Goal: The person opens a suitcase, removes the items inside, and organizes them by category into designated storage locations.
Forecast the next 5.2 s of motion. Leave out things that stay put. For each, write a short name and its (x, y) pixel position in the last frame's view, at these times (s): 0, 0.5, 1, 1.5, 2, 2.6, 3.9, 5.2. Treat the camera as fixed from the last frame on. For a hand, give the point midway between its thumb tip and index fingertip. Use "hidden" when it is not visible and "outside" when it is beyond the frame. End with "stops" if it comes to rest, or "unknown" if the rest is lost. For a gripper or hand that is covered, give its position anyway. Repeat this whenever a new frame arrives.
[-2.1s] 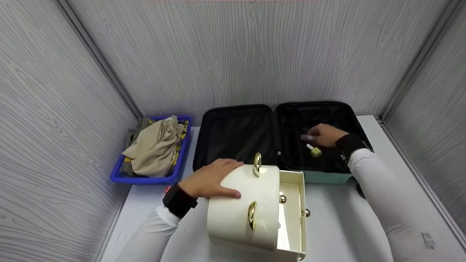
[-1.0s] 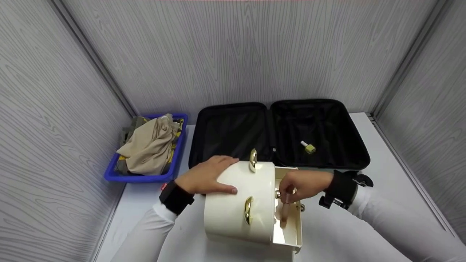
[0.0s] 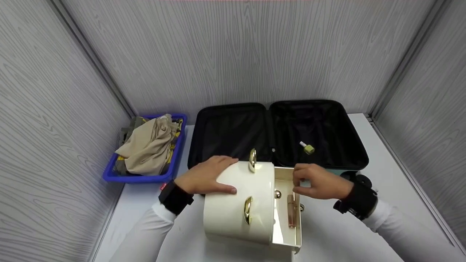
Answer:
cream drawer with gold knob: (288, 208) (287, 208) (277, 206) (276, 206) stops
right hand: (293, 188) (299, 207) (280, 204) (274, 205) (271, 214) (272, 216) (292, 214) unknown

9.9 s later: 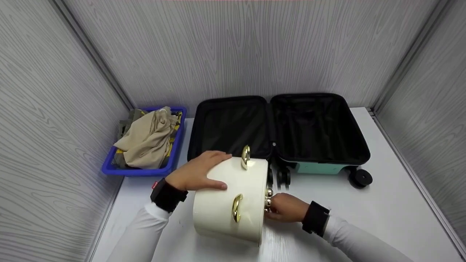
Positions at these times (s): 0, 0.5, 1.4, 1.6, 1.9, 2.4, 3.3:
cream cosmetic case with gold handles: (231, 200) (231, 199) (232, 200) (232, 199) (230, 204) (225, 207) (207, 204)
open teal suitcase with black lining: (277, 134) (277, 134) (277, 134) (277, 134) (285, 135) (301, 135) (319, 134)
left hand: (226, 167) (224, 170) (240, 201) (239, 202) (235, 207) (219, 216) (185, 207)
right hand: (268, 211) (272, 172) (264, 154) (265, 154) (272, 154) (288, 153) (308, 153)

